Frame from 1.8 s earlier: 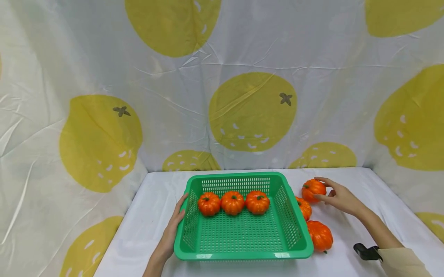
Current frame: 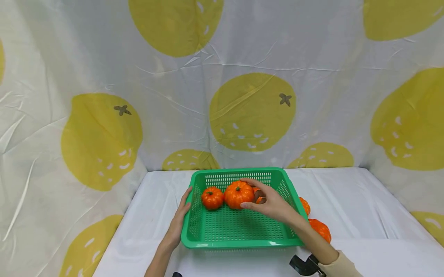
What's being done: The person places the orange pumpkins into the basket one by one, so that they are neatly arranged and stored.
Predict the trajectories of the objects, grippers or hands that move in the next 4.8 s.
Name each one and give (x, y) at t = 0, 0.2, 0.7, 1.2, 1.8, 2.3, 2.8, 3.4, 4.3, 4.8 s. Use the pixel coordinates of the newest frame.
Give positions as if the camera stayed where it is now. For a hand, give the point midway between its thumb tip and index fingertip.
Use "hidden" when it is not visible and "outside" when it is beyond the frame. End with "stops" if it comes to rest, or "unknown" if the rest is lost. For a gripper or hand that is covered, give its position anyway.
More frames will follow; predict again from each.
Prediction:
small orange pumpkin: (239, 195) (230, 201) (220, 220) (220, 223) (218, 223) (215, 223) (210, 224) (208, 221) stops
right hand: (246, 193) (234, 199) (224, 218) (226, 221) (225, 221) (223, 220) (217, 222) (220, 214) (316, 203) (324, 221)

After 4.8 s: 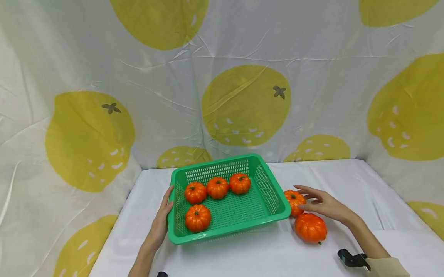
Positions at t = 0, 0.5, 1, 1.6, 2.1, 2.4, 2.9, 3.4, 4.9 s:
small orange pumpkin: (294, 203) (309, 192) (302, 188) (306, 173) (281, 169) (259, 176) (235, 192) (230, 203) (227, 211)
right hand: (303, 197) (302, 191) (300, 187) (308, 174) (283, 168) (262, 175) (237, 189) (232, 201) (235, 204)

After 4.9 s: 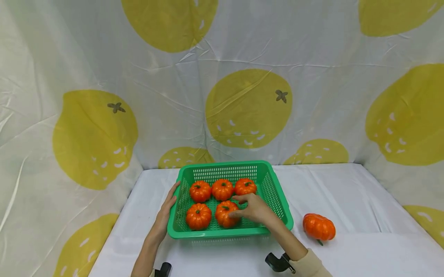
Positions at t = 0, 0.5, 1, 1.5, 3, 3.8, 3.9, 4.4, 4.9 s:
small orange pumpkin: (319, 227) (319, 227) (320, 226) (319, 224) (321, 224) (319, 223) (318, 222) (321, 223) (308, 203)
right hand: (236, 208) (296, 190) (328, 221) (325, 221) (326, 221) (321, 222) (321, 221) (328, 223) (315, 204)

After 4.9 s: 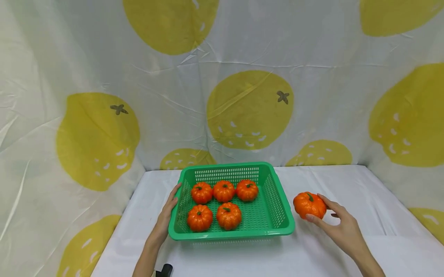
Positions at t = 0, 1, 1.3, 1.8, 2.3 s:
small orange pumpkin: (309, 206) (256, 203) (255, 212) (251, 213) (251, 214)
right hand: (318, 206) (261, 202) (260, 211) stops

